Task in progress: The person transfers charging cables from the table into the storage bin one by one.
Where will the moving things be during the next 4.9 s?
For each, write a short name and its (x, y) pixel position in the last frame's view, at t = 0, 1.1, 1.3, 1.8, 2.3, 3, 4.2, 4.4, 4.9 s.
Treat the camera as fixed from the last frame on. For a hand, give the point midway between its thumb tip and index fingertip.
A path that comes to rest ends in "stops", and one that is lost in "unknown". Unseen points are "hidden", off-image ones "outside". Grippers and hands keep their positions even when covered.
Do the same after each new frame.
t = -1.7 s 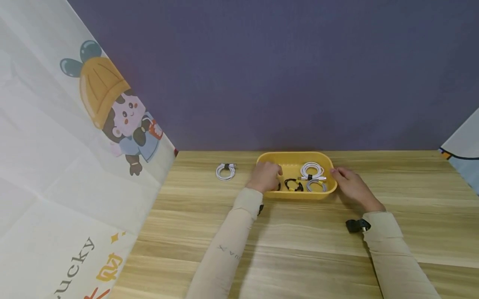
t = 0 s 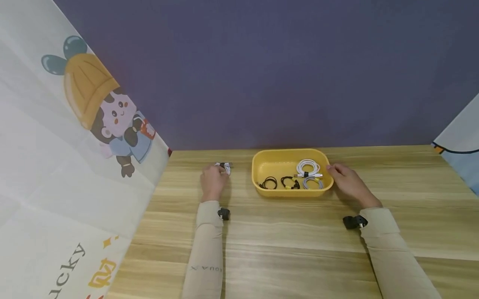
coiled white cable with black strap: (222, 170) (223, 172) (224, 172) (223, 174) (223, 172) (225, 165) (236, 157) (237, 157) (242, 156)
left hand: (227, 173) (229, 178) (230, 179) (229, 185) (229, 181) (231, 172) (242, 164) (244, 162) (248, 162)

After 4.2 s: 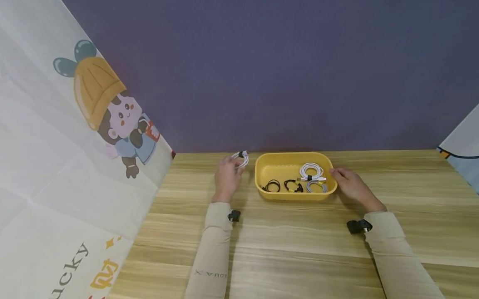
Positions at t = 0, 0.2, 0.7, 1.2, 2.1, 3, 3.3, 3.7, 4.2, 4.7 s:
coiled white cable with black strap: (239, 159) (241, 159) (246, 158) (251, 158) (257, 159) (266, 161) (269, 163) (270, 165) stops
left hand: (246, 166) (247, 165) (252, 164) (256, 165) (261, 165) (270, 169) (273, 171) (274, 174) stops

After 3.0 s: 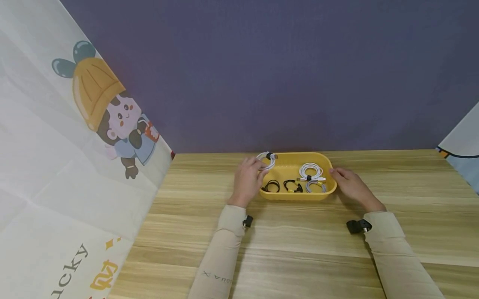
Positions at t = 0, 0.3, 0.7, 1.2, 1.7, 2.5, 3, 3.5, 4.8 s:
coiled white cable with black strap: (266, 161) (269, 163) (269, 166) (270, 167) (272, 168) (274, 171) stops
left hand: (270, 170) (272, 171) (274, 174) (275, 175) (277, 174) (280, 178) (280, 179) (281, 180) (262, 164)

